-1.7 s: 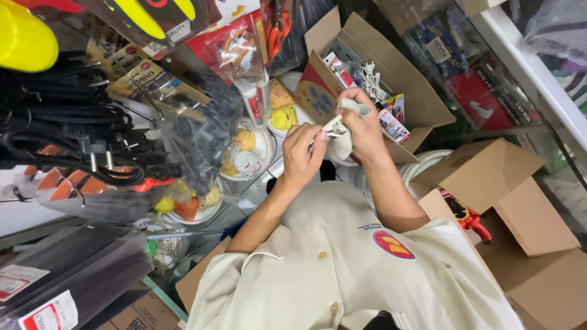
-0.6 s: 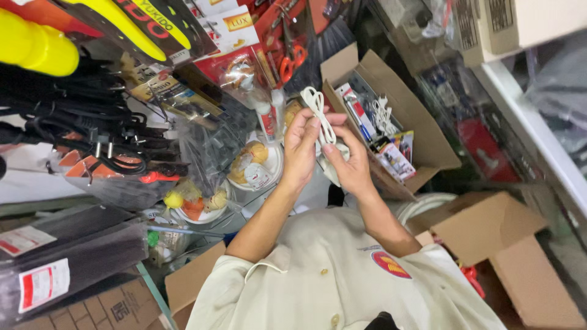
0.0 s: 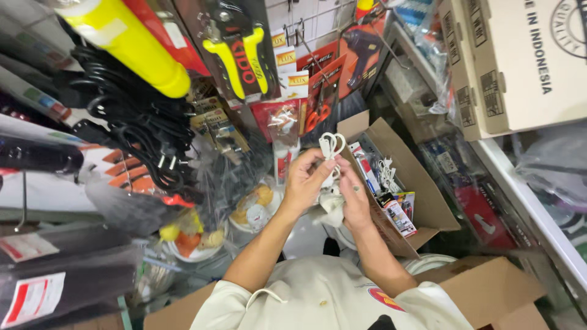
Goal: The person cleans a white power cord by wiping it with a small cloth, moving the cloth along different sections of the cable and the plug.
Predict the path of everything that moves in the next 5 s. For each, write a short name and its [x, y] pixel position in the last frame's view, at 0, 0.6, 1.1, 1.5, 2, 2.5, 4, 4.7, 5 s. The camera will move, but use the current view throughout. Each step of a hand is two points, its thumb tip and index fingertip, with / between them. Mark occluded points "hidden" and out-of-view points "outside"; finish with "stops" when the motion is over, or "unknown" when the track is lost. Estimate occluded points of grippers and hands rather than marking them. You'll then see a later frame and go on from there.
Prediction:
small off-white cloth: [331, 207] [363, 165] [403, 63] outside outside outside [413, 207] [443, 182] [456, 171]
bundled white power cord: [331, 160] [363, 128] outside hidden outside outside hidden hidden hidden
left hand: [334, 162]/[337, 156] [363, 133]/[368, 121] outside outside outside outside [411, 201]/[420, 184] [413, 199]/[419, 180] [413, 191]/[416, 174]
right hand: [346, 179]/[337, 160] [354, 149]/[369, 135] [380, 36]/outside outside outside outside [420, 190]/[417, 197] [416, 177]/[421, 174] [449, 162]/[449, 162]

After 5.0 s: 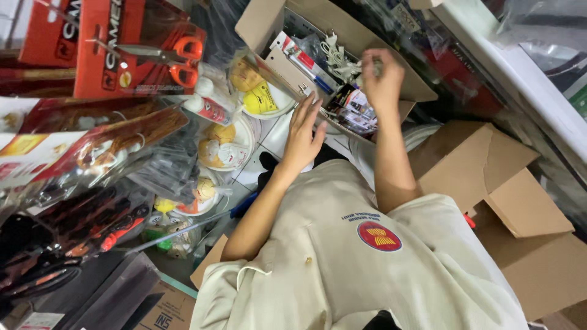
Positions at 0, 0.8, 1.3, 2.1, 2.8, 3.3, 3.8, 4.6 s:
small off-white cloth: [376, 67] [303, 116] [250, 159] [253, 186] [223, 167] [234, 175] [226, 198] [236, 180]
bundled white power cord: hidden [230, 112] [238, 165] [226, 163] [210, 162] [210, 174] [214, 197] [185, 174]
left hand: [324, 123]/[321, 100] [234, 130]/[249, 114] [237, 175]/[243, 167] [228, 174]/[215, 163] [212, 176]/[207, 169] [213, 187]/[208, 182] [224, 190]/[213, 180] [203, 188]/[206, 175]
right hand: [366, 58]/[366, 56] [332, 90]/[304, 90] [235, 154]/[239, 145] [240, 189]/[247, 172] [215, 167]/[213, 156] [223, 158]/[219, 152] [215, 196]/[206, 187] [253, 168]/[241, 154]

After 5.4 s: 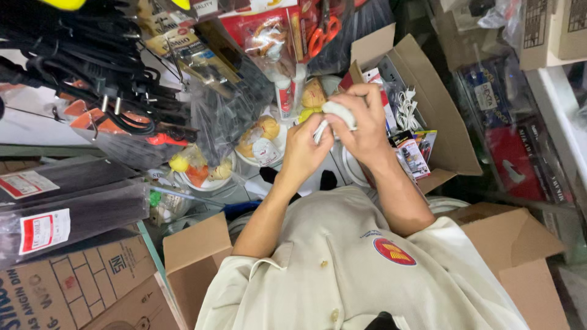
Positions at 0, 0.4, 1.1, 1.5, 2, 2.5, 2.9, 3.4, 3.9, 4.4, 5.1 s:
small off-white cloth: [339, 115] [364, 104] [339, 117] [354, 112] [346, 110] [318, 127] [325, 132] [368, 116] [357, 124] [349, 133] [392, 65]
bundled white power cord: [321, 131] [334, 110] [318, 113] [335, 129] [329, 118] [299, 85] [297, 94] [293, 92] [312, 102] [324, 78] outside
left hand: [331, 129]/[331, 118] [330, 124]/[337, 128] [324, 122]/[327, 124] [337, 133]/[337, 130] [333, 121]/[337, 127] [303, 96]/[314, 92] [302, 93]/[315, 90] [307, 98]/[309, 95] [331, 110]/[337, 108] [338, 86]/[344, 84] outside
right hand: [333, 114]/[341, 96] [361, 105]/[362, 87] [339, 119]/[341, 103] [362, 85]/[353, 87] [351, 93]/[345, 91] [312, 141]/[319, 113] [337, 122]/[324, 111] [383, 100]/[373, 86] [368, 111]/[367, 98] [342, 136]/[350, 111] [374, 67]/[409, 15]

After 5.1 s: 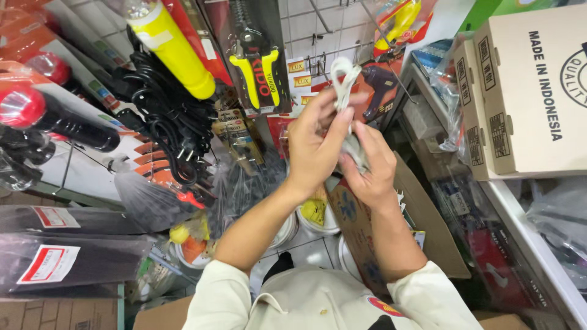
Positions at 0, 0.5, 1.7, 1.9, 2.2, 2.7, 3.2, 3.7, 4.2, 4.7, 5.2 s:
small off-white cloth: [354, 151] [424, 38] outside outside [415, 50] [388, 204] [411, 210] [416, 213] [420, 216] [416, 182] [375, 186]
bundled white power cord: [344, 90] outside outside outside outside hidden hidden hidden hidden hidden hidden
bundled white power cord: hidden hidden hidden hidden hidden hidden hidden hidden [417, 200] [370, 186] [362, 194]
left hand: [347, 114]/[345, 89] outside outside outside [418, 92]/outside [388, 222]/[391, 183] [387, 228]/[389, 205] [386, 221]/[388, 202] [387, 213]/[388, 195] [371, 196]/[374, 189] [365, 196]/[366, 187]
right hand: [344, 153]/[359, 126] [411, 18]/outside outside outside [397, 40]/[413, 7] [379, 200]/[380, 195] [405, 208]/[408, 204] [396, 208]/[407, 201] [416, 199]/[417, 198] [435, 169]/[433, 167] [387, 170]/[378, 171]

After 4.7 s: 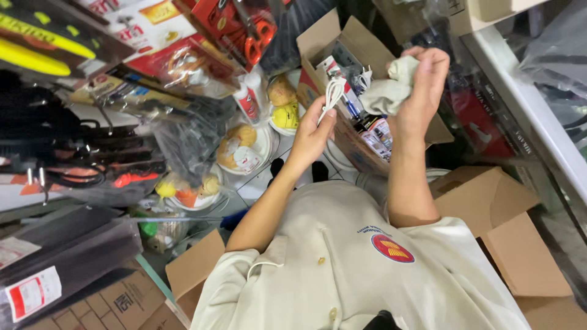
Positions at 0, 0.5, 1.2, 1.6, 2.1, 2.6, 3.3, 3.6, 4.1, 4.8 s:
small off-white cloth: [390, 88] [335, 105] [360, 111] [343, 109] [334, 115] [346, 123] [320, 120] [326, 116] [305, 129] [321, 134]
bundled white power cord: [331, 99] [318, 126] [306, 120] [311, 116] [310, 122] [309, 127] [295, 124] [302, 125] [287, 107] [277, 112]
left hand: [335, 114]/[338, 100] [323, 129]/[322, 114] [310, 125]/[310, 115] [305, 128]/[313, 123] [311, 135]/[310, 128] [306, 138]/[306, 137] [295, 125]/[298, 122] [302, 127]/[306, 120] [294, 119]/[287, 100] [280, 110]/[289, 102]
right hand: [416, 63]/[413, 58] [348, 79]/[337, 82] [352, 109]/[360, 95] [340, 95]/[343, 88] [321, 108]/[325, 102] [337, 125]/[339, 111] [315, 124]/[314, 109] [323, 104]/[321, 98] [302, 137]/[306, 114] [324, 117]/[316, 109]

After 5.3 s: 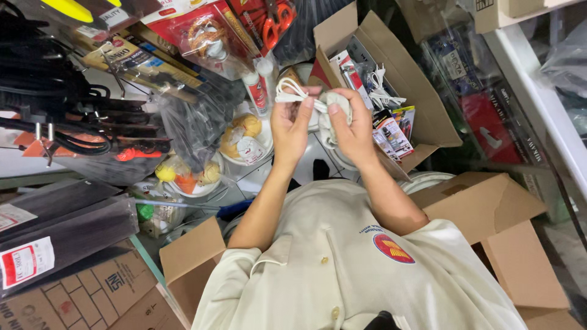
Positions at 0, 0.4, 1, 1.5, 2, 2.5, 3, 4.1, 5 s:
small off-white cloth: [333, 116] [331, 114] [329, 117] [344, 114] [342, 121] [348, 111] [328, 130] [348, 144] [318, 107]
bundled white power cord: [300, 97] [303, 99] [298, 102] [300, 101] [312, 106] [303, 107] [311, 116] [329, 136] [283, 93]
left hand: [309, 99]/[307, 91] [314, 102]/[308, 95] [311, 106]/[305, 98] [307, 103]/[300, 98] [318, 117]/[318, 100] [312, 108]/[310, 104] [316, 123]/[313, 115] [321, 137]/[332, 119] [295, 94]/[296, 92]
right hand: [330, 105]/[331, 92] [326, 114]/[329, 97] [324, 117]/[323, 101] [338, 115]/[340, 99] [335, 119]/[336, 112] [347, 101]/[359, 83] [325, 128]/[321, 111] [343, 135]/[337, 124] [308, 119]/[314, 95]

